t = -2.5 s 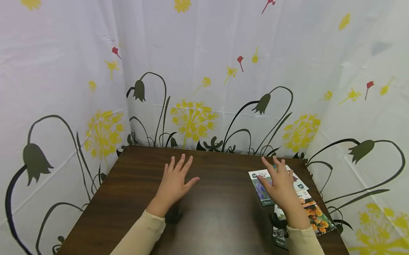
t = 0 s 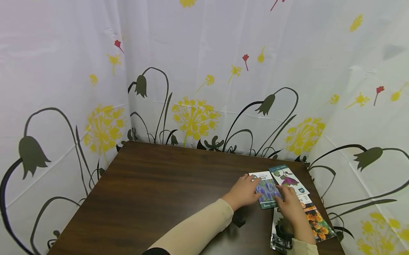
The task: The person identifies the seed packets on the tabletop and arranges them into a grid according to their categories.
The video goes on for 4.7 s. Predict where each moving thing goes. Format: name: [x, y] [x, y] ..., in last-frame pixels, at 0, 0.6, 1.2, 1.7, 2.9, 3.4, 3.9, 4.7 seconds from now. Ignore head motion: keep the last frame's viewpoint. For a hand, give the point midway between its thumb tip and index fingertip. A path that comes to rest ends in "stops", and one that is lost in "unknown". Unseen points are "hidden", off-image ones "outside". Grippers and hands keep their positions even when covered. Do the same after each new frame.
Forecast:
lavender seed packet: [265, 189] [264, 188] [258, 187] [250, 187] [239, 186] [234, 185] [232, 184] [227, 182]
left hand: [252, 185] [255, 189] [251, 195] [243, 183] [235, 188] [231, 186] [229, 188] [223, 186]
right hand: [266, 190] [261, 190] [252, 196] [243, 191] [235, 196] [230, 195] [227, 194] [221, 191]

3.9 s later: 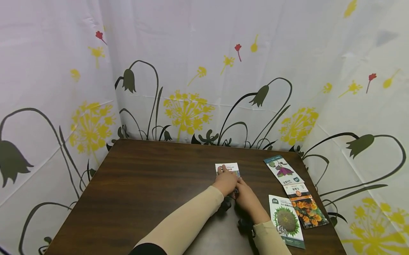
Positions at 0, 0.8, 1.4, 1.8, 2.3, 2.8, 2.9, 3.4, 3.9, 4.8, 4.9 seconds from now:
lavender seed packet: [229, 178] [224, 177] [218, 174] [215, 173] [210, 170] [204, 168] [204, 168] [195, 164] [189, 161] stops
left hand: [226, 183] [220, 180] [213, 172] [211, 170] [206, 167] [200, 165] [199, 164] [191, 160] [186, 157] [184, 161] [185, 161]
right hand: [224, 188] [218, 186] [211, 183] [209, 181] [204, 178] [198, 174] [196, 173] [189, 168] [183, 166] stops

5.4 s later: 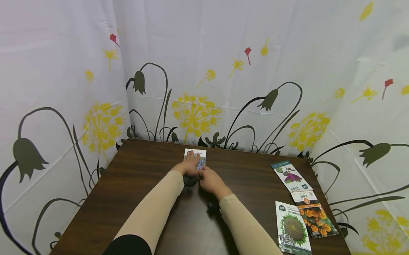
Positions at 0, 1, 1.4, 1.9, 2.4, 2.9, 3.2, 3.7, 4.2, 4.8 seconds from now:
sunflower seed packet: [293, 228] [293, 228] [293, 228] [293, 228] [292, 227] [290, 226] [288, 225] [280, 220] [275, 217] [269, 212]
right hand: [191, 177] [227, 185] [250, 194] [270, 206] [277, 212] [274, 220] [272, 220] [263, 215] [259, 213] [252, 207]

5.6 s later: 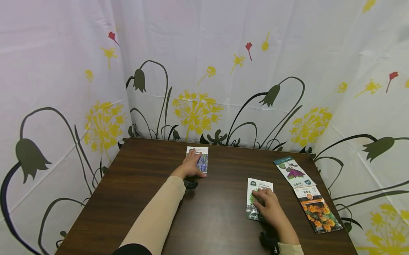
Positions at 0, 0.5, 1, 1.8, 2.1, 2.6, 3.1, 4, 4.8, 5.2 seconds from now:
sunflower seed packet: [260, 200] [254, 195] [247, 190] [238, 184] [235, 181] [229, 177] [226, 173] [222, 166] stops
right hand: [244, 197] [238, 192] [232, 187] [223, 181] [220, 178] [215, 175] [211, 172] [209, 166] stops

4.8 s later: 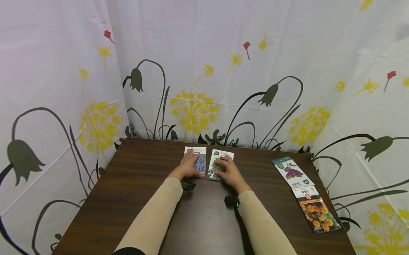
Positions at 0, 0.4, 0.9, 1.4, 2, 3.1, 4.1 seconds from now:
orange marigold seed packet: [316, 210] [316, 210] [316, 210] [316, 210] [316, 210] [310, 214] [304, 216]
right hand: [207, 167] [208, 167] [230, 169] [263, 178] [294, 199] [289, 208] [283, 211]

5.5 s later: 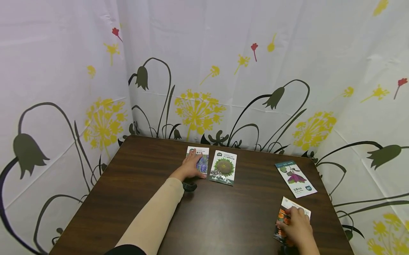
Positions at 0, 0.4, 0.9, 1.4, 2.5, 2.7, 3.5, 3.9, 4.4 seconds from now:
orange marigold seed packet: [292, 222] [285, 222] [276, 220] [270, 219] [251, 221] [248, 221] [228, 222] [218, 220] [205, 214]
right hand: [271, 216] [265, 215] [258, 214] [253, 212] [237, 213] [234, 214] [217, 218] [207, 215] [192, 215]

